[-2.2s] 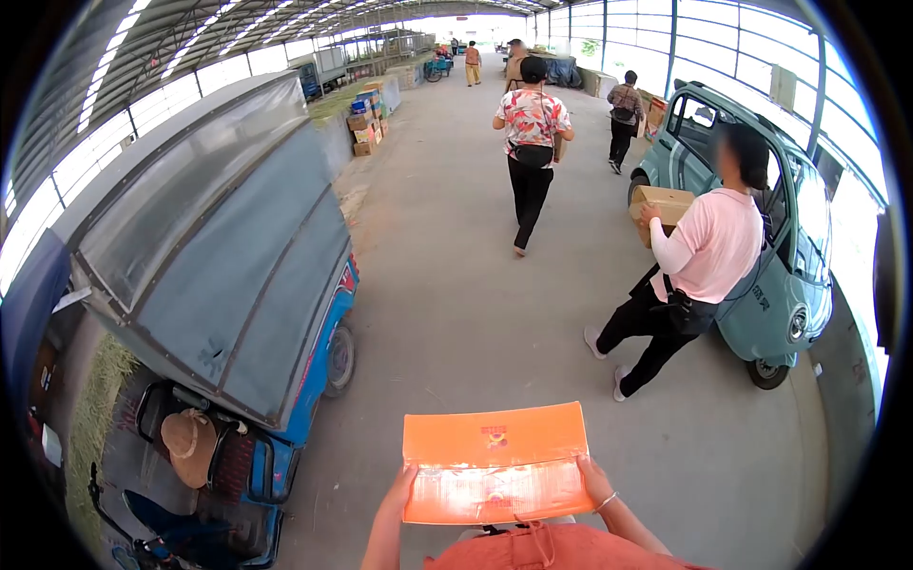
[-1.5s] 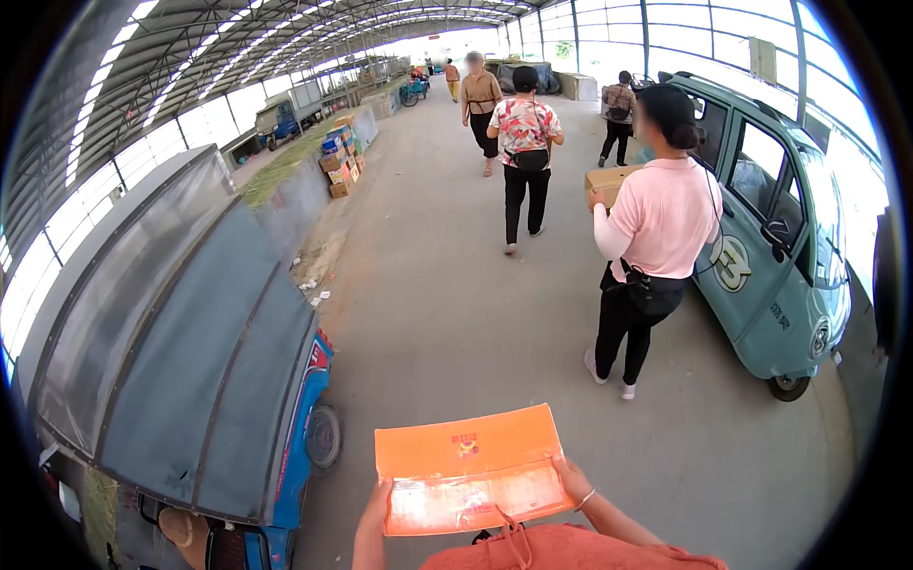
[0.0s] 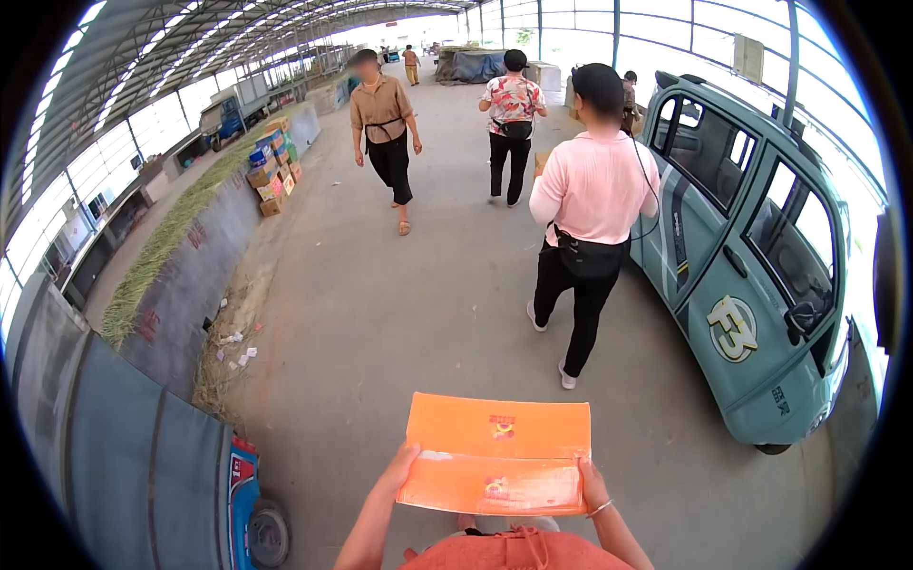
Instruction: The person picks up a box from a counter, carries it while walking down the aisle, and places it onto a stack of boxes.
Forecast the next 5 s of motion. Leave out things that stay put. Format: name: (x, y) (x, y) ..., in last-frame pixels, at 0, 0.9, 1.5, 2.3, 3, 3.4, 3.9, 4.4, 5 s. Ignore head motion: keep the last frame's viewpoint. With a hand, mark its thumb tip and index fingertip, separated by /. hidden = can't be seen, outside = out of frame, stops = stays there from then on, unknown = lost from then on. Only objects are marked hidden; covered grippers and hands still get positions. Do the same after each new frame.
orange cardboard box: (498, 456) (538, 307) (514, 237) (483, 191) (483, 153) (467, 138) (459, 134) (460, 123) (464, 115)
left hand: (420, 445)/(425, 437) (478, 300)/(479, 304) (464, 232)/(465, 235) (445, 190)/(447, 195) (452, 153)/(453, 158) (439, 135)/(442, 141) (433, 132)/(435, 137) (437, 118)/(437, 124) (443, 111)/(445, 116)
right hand: (584, 458)/(573, 454) (601, 304)/(591, 310) (567, 235)/(560, 242) (524, 186)/(519, 194) (516, 147)/(511, 154) (498, 134)/(495, 141) (487, 130)/(485, 135) (486, 121)/(483, 126) (487, 114)/(486, 118)

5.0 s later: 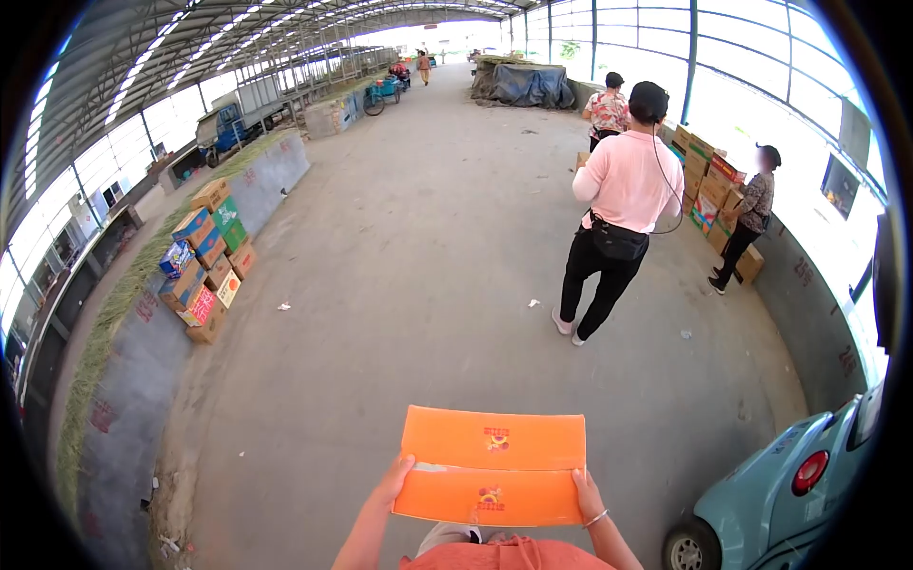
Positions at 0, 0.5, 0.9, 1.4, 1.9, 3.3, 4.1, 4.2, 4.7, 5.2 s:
orange cardboard box: (492, 467) (484, 353) (489, 316) (522, 242) (534, 215) (534, 151) (548, 139) (548, 135) (548, 130) (556, 126)
left hand: (412, 455)/(424, 451) (418, 336)/(426, 336) (432, 295)/(438, 298) (476, 223)/(479, 234) (495, 202)/(497, 209) (507, 141)/(509, 148) (526, 129)/(528, 135) (527, 126)/(529, 131) (529, 122)/(530, 128) (538, 117)/(539, 123)
right hand: (577, 471)/(569, 464) (559, 363)/(551, 364) (555, 330)/(550, 331) (574, 251)/(569, 255) (578, 220)/(574, 226) (563, 154)/(562, 159) (574, 144)/(572, 148) (574, 139)/(571, 143) (570, 133)/(569, 137) (576, 131)/(576, 135)

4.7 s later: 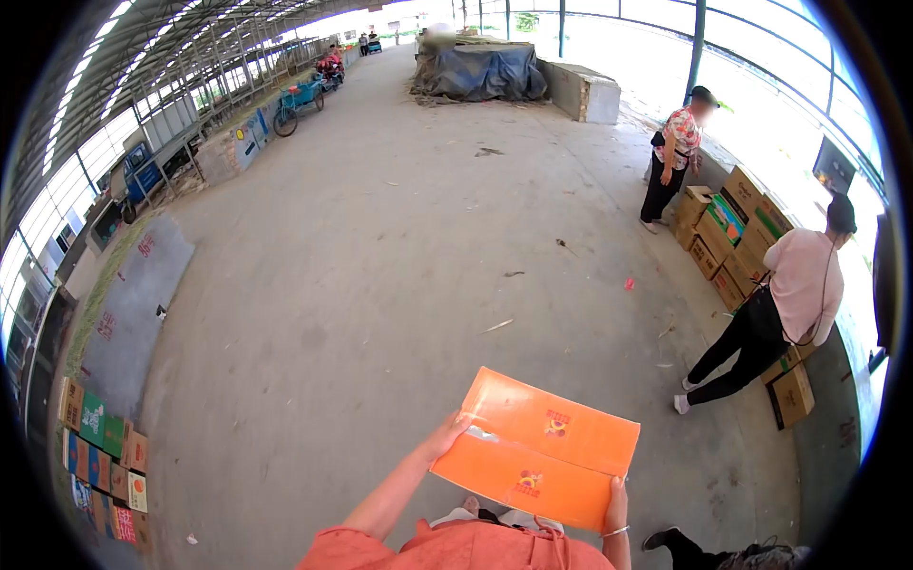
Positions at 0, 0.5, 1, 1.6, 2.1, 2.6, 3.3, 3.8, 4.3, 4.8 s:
orange cardboard box: (541, 450) (573, 365) (614, 321) (634, 253) (644, 232) (654, 220) (665, 204) (664, 175) (658, 166) (663, 156)
left hand: (471, 417)/(479, 412) (512, 335)/(515, 339) (557, 291)/(560, 301) (592, 223)/(593, 234) (610, 201)/(610, 212) (625, 191)/(624, 200) (636, 183)/(634, 192) (639, 156)/(640, 164) (636, 148)/(636, 156) (640, 138)/(642, 146)
right hand: (618, 477)/(610, 466) (635, 390)/(629, 387) (666, 343)/(662, 341) (678, 278)/(675, 282) (682, 258)/(677, 261) (688, 245)/(682, 249) (697, 219)/(691, 223) (692, 188)/(688, 193) (683, 178)/(680, 182) (685, 167)/(683, 171)

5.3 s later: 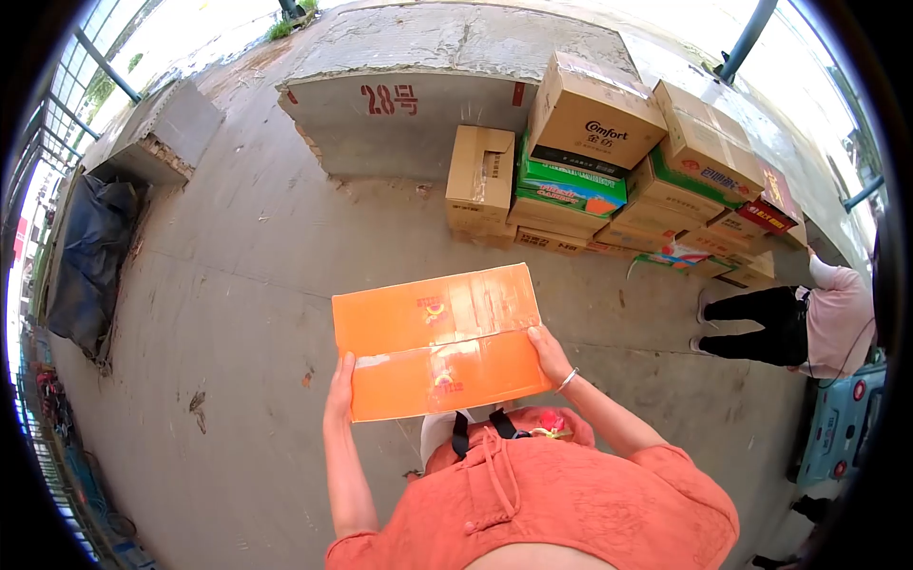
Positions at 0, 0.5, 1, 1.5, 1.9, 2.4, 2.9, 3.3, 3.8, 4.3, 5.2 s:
orange cardboard box: (439, 343) (390, 149) (467, 80) (489, 64) (494, 69) (499, 85) (510, 75) (508, 78) (504, 90) (493, 103) (505, 123)
left hand: (350, 356)/(361, 348) (357, 175)/(367, 180) (437, 100)/(441, 108) (485, 87)/(487, 91) (494, 92)/(498, 90) (486, 96)/(499, 88) (486, 105)/(501, 92) (487, 106)/(502, 94) (477, 128)/(503, 115) (458, 135)/(491, 128) (481, 178)/(510, 155)
right hand: (529, 331)/(524, 321) (498, 260)/(494, 261) (506, 212)/(498, 220) (488, 181)/(477, 185) (479, 181)/(476, 186) (477, 197)/(479, 209) (487, 166)/(486, 184) (487, 172)/(481, 184) (486, 172)/(482, 185) (482, 173)/(478, 184) (378, 327)/(378, 330)

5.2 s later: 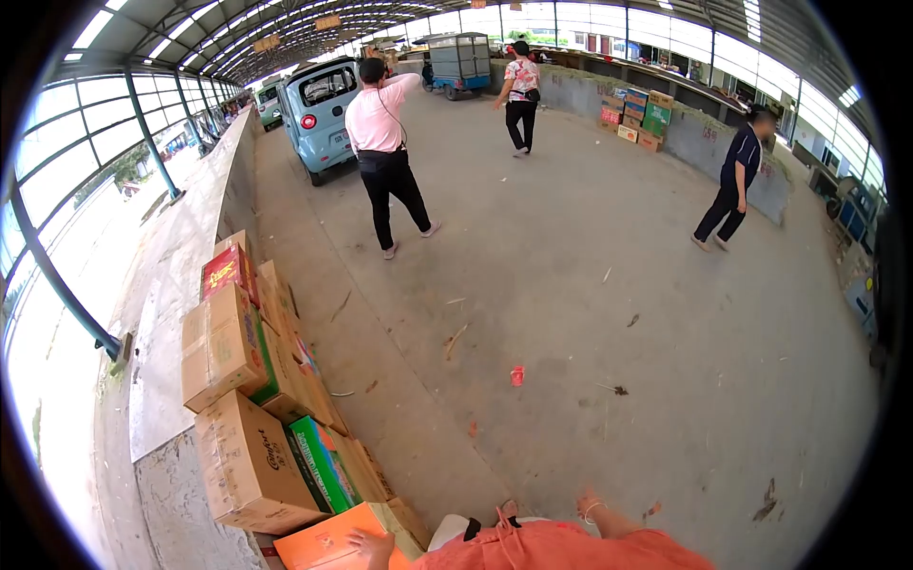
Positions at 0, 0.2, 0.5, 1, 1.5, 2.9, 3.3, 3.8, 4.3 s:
left hand: (391, 536)/(350, 527) (397, 526)/(373, 507) (411, 500)/(395, 477) (371, 426)/(355, 411) (418, 365)/(408, 348) (492, 194)/(487, 204) (440, 150)/(458, 155) (435, 139)/(452, 133) (473, 107)/(490, 105)
right hand: (573, 506)/(574, 504) (569, 533)/(573, 530) (545, 504)/(549, 504) (498, 432)/(510, 432) (546, 386)/(556, 406) (552, 195)/(565, 199) (544, 141)/(534, 153) (545, 112)/(524, 114) (554, 99)/(536, 101)

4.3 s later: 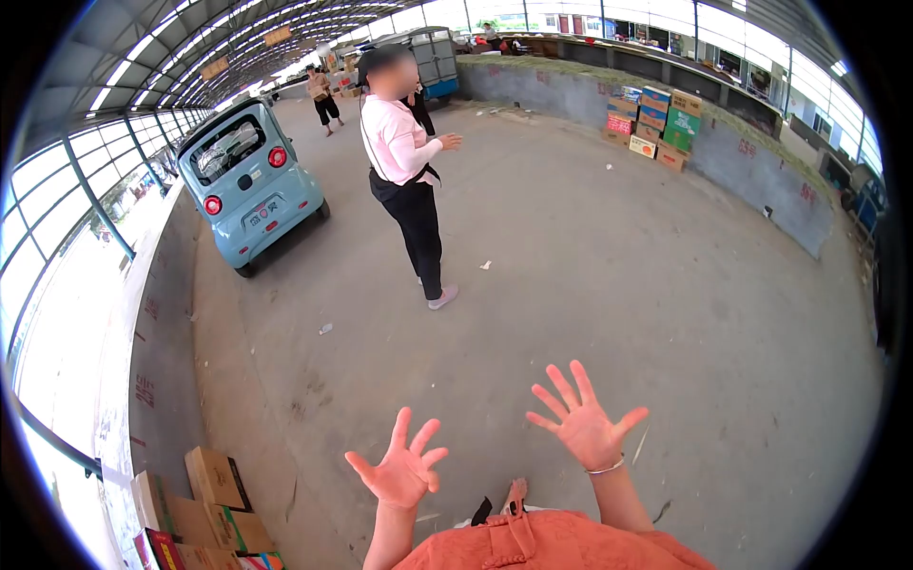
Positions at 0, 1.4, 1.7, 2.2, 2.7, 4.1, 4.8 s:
left hand: (341, 451)/(403, 409) (486, 238)/(534, 231) (494, 220)/(539, 216) (447, 214)/(491, 204) (410, 230)/(443, 221) (496, 127)/(507, 135) (449, 120)/(455, 123)
right hand: (654, 410)/(575, 361) (604, 284)/(599, 264) (605, 267)/(599, 252) (559, 223)/(546, 222) unknown

